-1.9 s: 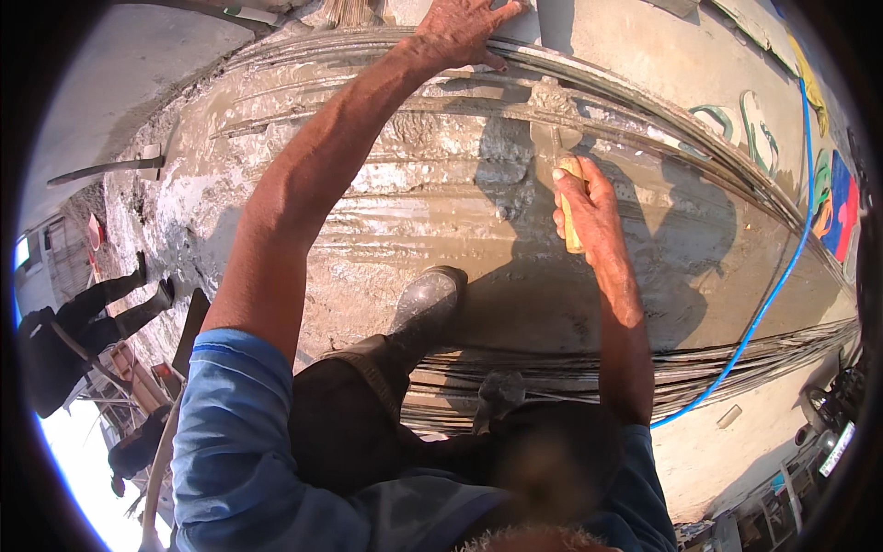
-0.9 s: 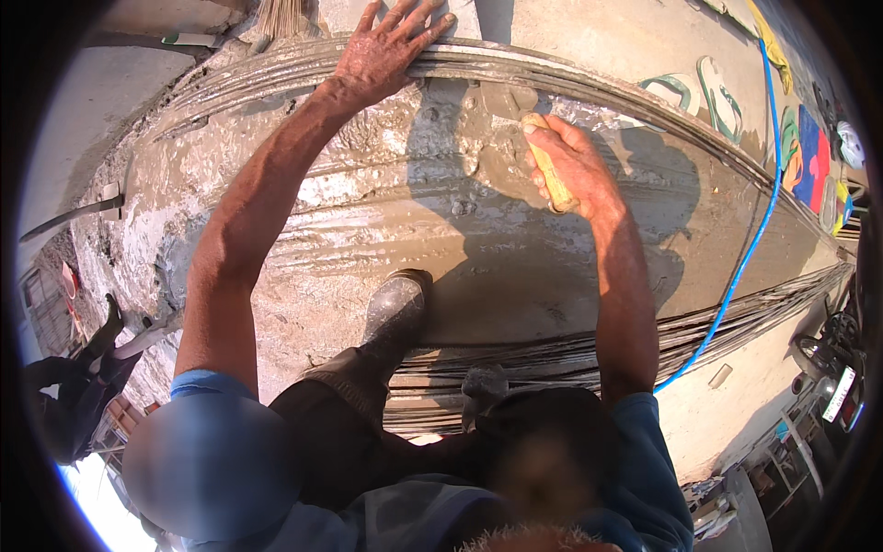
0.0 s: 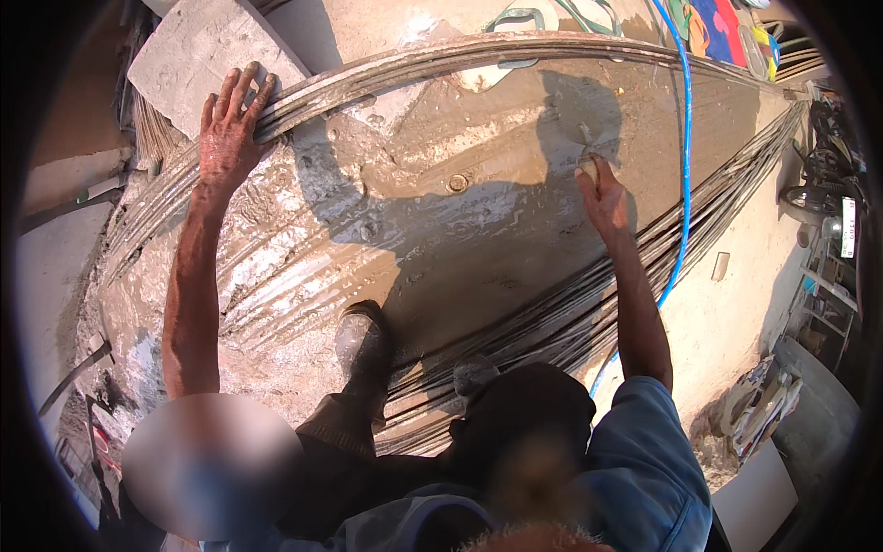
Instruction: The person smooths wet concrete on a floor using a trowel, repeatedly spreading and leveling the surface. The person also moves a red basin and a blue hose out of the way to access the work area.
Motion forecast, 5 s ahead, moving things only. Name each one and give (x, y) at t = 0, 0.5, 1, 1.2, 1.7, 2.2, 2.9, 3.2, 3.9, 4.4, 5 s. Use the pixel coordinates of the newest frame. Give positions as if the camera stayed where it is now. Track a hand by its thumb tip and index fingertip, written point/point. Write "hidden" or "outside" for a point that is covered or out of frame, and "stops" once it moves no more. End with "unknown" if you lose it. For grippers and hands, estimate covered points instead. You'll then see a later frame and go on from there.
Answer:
trowel with wooden handle: (586, 152) (542, 145) (431, 209) (502, 157) (399, 196) (328, 234) (586, 177) (565, 201) (597, 176) (365, 263) (395, 293)
right hand: (584, 165)/(590, 154) (541, 163)/(551, 151) (440, 240)/(446, 216) (481, 184)/(489, 177) (398, 235)/(405, 211) (343, 262)/(342, 236) (579, 193)/(578, 191) (557, 222)/(562, 212) (580, 195)/(580, 191) (390, 298)/(394, 279) (415, 307)/(421, 290)

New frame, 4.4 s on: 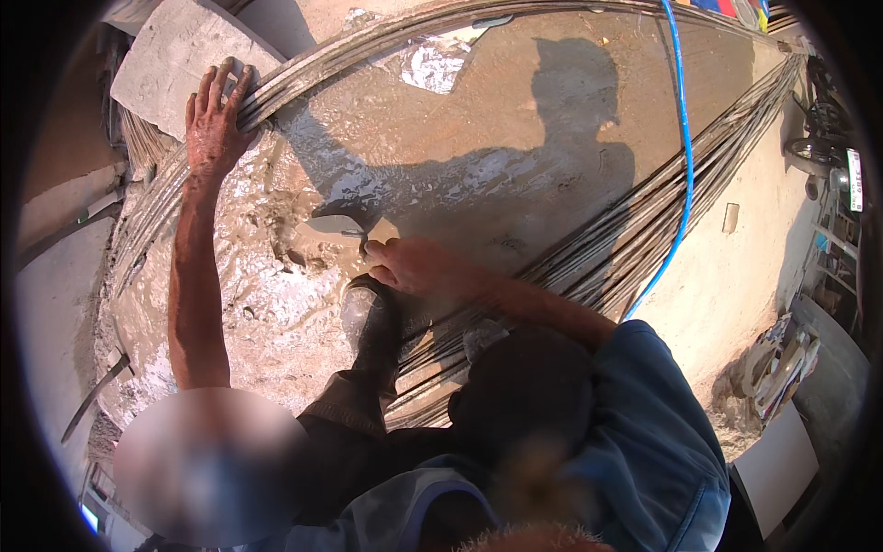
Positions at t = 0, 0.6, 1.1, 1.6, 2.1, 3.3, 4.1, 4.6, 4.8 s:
trowel with wooden handle: (356, 236) (391, 263) (513, 196) (383, 150) (289, 218) (512, 96) (591, 136) (603, 70) (528, 98)
shiny piece of plastic sheet: (436, 63) (436, 63) (436, 63) (436, 63) (436, 63) (437, 63) (534, 86) (570, 119) (570, 119)
right hand: (384, 268)/(388, 249) (412, 276)/(417, 257) (495, 225)/(500, 222) (376, 187)/(384, 178) (310, 241)/(308, 222) (541, 140)/(532, 115) (616, 175)/(604, 156) (594, 87)/(601, 81) (532, 127)/(541, 112)

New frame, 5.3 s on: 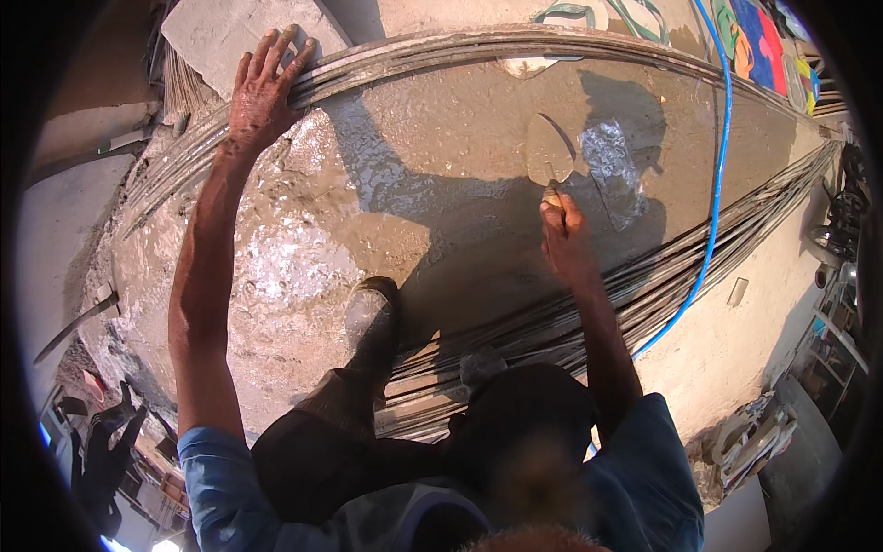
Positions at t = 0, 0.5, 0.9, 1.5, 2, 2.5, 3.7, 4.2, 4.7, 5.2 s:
trowel with wooden handle: (550, 174) (430, 167) (341, 172) (306, 159) (564, 247) (345, 290) (282, 281) (280, 211) (284, 151) (249, 190)
left hand: (306, 102)/(314, 41) (303, 92)/(315, 40) (306, 99)/(311, 39) (314, 104)/(320, 36) (303, 98)/(314, 38) (320, 95)/(318, 34) (304, 90)/(317, 40) (318, 77)/(329, 29) (317, 83)/(331, 36) (322, 80)/(334, 35)
right hand: (537, 208)/(539, 210) (418, 210)/(428, 187) (335, 207)/(343, 191) (301, 201)/(312, 181) (547, 262)/(544, 269) (338, 321)/(349, 313) (279, 304)/(285, 289) (258, 287)/(257, 277) (292, 223)/(299, 209) (265, 226)/(271, 209)

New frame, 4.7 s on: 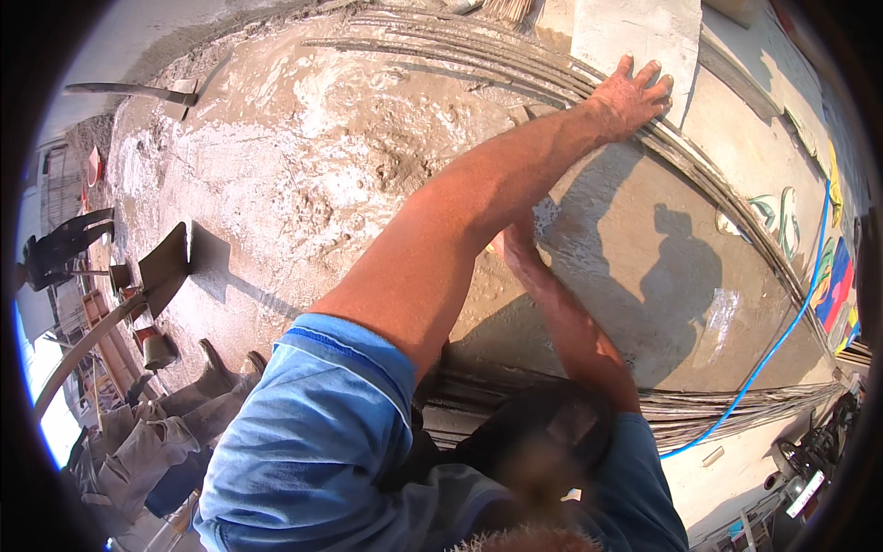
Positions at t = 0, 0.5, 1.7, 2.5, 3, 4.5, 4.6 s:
trowel with wooden handle: (519, 127) (457, 127) (433, 294) hidden hidden (387, 210) (410, 195)
right hand: (478, 190)/(484, 182) (448, 171)/(460, 161) (417, 320)/(427, 312) (431, 253)/(443, 245) (422, 272)/(431, 263) (395, 247)/(407, 218) (408, 239)/(421, 211)

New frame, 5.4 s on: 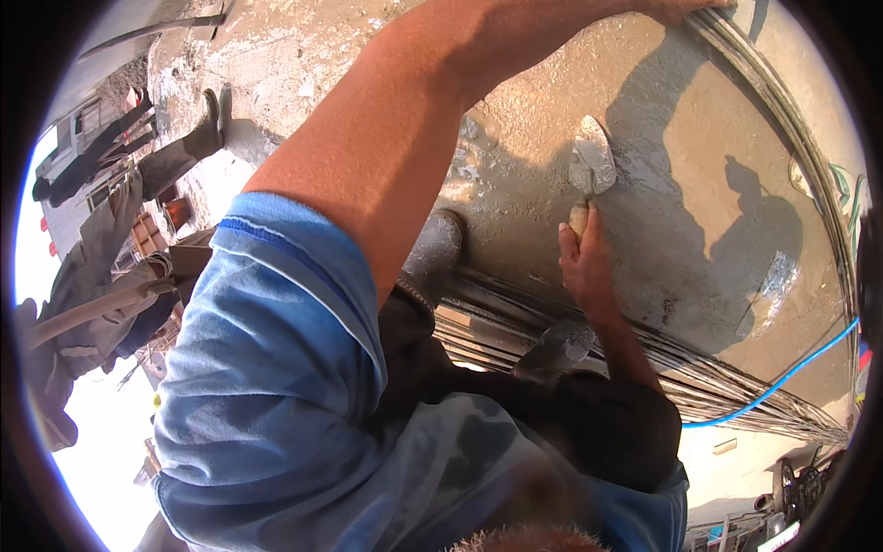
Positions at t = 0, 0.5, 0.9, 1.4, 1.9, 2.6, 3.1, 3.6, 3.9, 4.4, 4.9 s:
trowel with wooden handle: (588, 189) (588, 148) (605, 245) (505, 159) (500, 210) (644, 220) (643, 239) (653, 230) (650, 224) (673, 231) (668, 233)
left hand: (678, 22)/(729, 2) (671, 10)/(722, 0) (672, 19)/outside (672, 11)/outside (675, 10)/outside (682, 3)/outside outside outside (663, 1)/outside (670, 4)/outside outside
right hand: (560, 225)/(580, 200) (579, 188)/(591, 164) (599, 283)/(610, 260) (509, 170)/(518, 169) (516, 203)/(519, 196) (640, 249)/(644, 238) (634, 275)/(640, 259) (648, 266)/(658, 249) (645, 263)/(650, 249) (661, 268)/(665, 253) (657, 272)/(662, 258)

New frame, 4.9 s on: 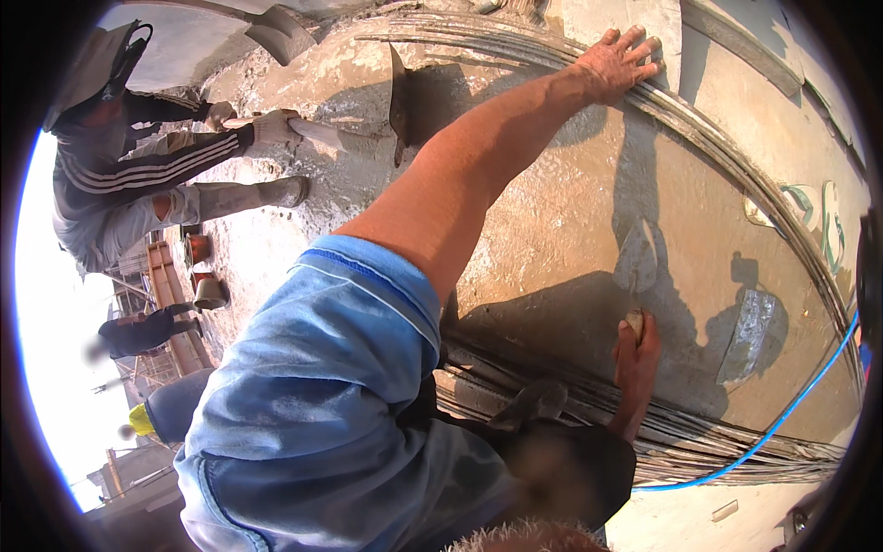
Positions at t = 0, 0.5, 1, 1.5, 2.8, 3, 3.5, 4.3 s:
trowel with wooden handle: (635, 288) (640, 290) (647, 295) (645, 293) (641, 290) (638, 291) (639, 291) (592, 279)
right hand: (626, 324)/(632, 312) (630, 322)/(637, 308) (638, 329)/(645, 318) (635, 327)/(640, 314) (632, 324)/(636, 314) (631, 324)/(636, 313) (630, 324)/(636, 313) (589, 313)/(600, 301)

